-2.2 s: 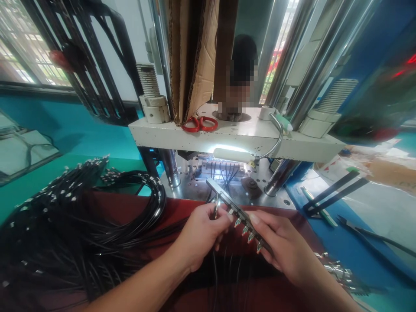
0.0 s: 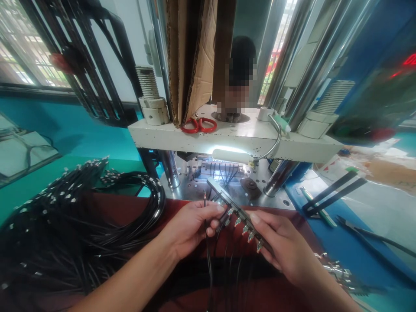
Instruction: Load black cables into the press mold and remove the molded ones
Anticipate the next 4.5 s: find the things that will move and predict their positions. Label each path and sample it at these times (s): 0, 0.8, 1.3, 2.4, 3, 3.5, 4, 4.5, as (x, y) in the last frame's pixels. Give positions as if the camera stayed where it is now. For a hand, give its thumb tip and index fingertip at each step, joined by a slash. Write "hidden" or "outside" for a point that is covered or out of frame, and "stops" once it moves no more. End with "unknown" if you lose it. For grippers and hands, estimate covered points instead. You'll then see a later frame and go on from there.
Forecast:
metal jig bar with connector pins: (238, 214) (234, 215) (238, 212) (236, 212) (232, 215) (237, 216) (266, 228) (222, 219)
small bunch of black cables with bare plugs: (226, 256) (223, 257) (223, 256) (222, 258) (221, 261) (224, 263) (250, 263) (226, 254)
small bunch of black cables with molded plugs: (224, 175) (224, 175) (224, 175) (224, 175) (224, 175) (224, 175) (222, 204) (218, 194)
left hand: (226, 209)/(222, 214) (226, 210)/(222, 216) (212, 195)/(215, 195) (221, 206)/(218, 215) (221, 204)/(216, 217) (215, 197)/(215, 208) (232, 185)/(229, 190) (229, 181)/(229, 185)
right hand: (251, 215)/(238, 217) (249, 220)/(239, 228) (253, 214)/(243, 221) (248, 215)/(236, 217) (247, 220)/(233, 217) (251, 218)/(239, 218) (278, 241)/(270, 248) (237, 231)/(235, 230)

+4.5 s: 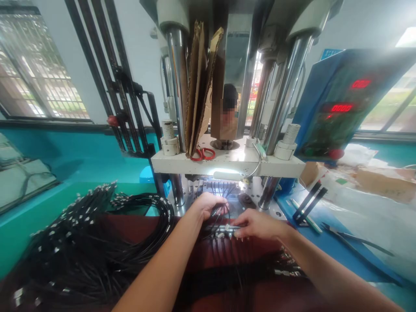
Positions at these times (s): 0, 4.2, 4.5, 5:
left hand: (228, 196)/(229, 200) (198, 237)/(201, 234) (198, 235)/(201, 236) (198, 236)/(199, 237)

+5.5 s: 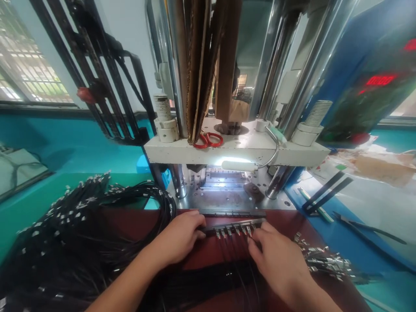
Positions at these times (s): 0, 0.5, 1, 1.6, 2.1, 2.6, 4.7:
metal jig bar with connector pins: (232, 225) (232, 226) (231, 225) (229, 227) (230, 227) (229, 196) hidden
small bunch of black cables with bare plugs: (239, 258) (239, 260) (240, 259) (237, 258) (238, 256) (242, 236) (231, 211)
left hand: (201, 233)/(203, 236) (201, 234)/(205, 235) (200, 235)/(204, 236) (198, 236)/(203, 235) (200, 233)/(205, 231) (203, 213)/(195, 203) (235, 194)/(233, 197)
right hand: (254, 238)/(256, 251) (255, 237)/(261, 248) (255, 236)/(260, 247) (257, 226)/(259, 237) (267, 227)/(261, 226) (261, 192)/(256, 199) unknown

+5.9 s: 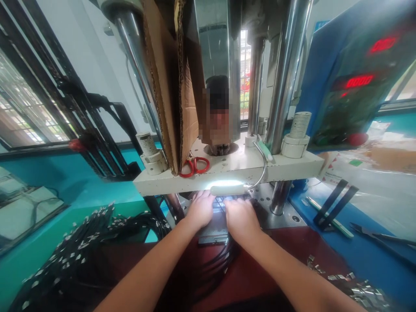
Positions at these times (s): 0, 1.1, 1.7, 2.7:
small bunch of black cables with bare plugs: (226, 250) (227, 247) (231, 242) (231, 239)
left hand: (210, 202)/(218, 195) (217, 202)/(222, 196) (216, 203)/(222, 192) (224, 198)/(226, 193)
right hand: (229, 208)/(226, 212) (226, 205)/(224, 206) (237, 203)/(234, 204) (234, 199)/(230, 200)

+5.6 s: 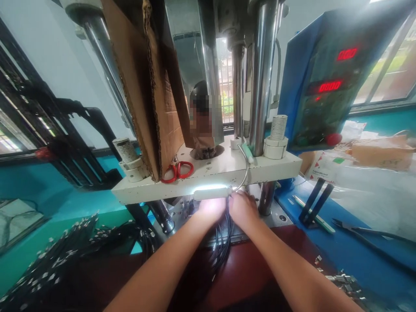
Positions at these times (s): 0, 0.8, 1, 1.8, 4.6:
small bunch of black cables with bare plugs: (223, 238) (226, 238) (226, 237) (223, 234) (221, 246)
left hand: (228, 198)/(226, 193) (195, 265)/(217, 237) (199, 273)/(219, 245) (207, 284)/(225, 255) unknown
right hand: (232, 198)/(231, 199) (220, 197)/(224, 192) (214, 203)/(218, 198) (205, 202)/(209, 201) unknown

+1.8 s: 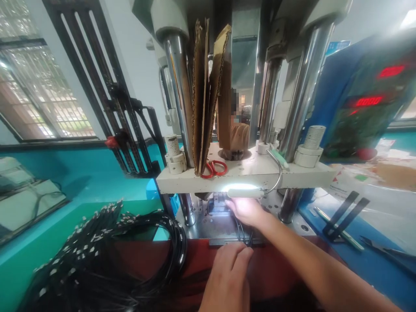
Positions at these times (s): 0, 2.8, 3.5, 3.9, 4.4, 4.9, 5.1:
small bunch of black cables with bare plugs: (242, 234) (240, 246) (240, 246) (240, 246) (240, 246) (225, 245) (228, 257)

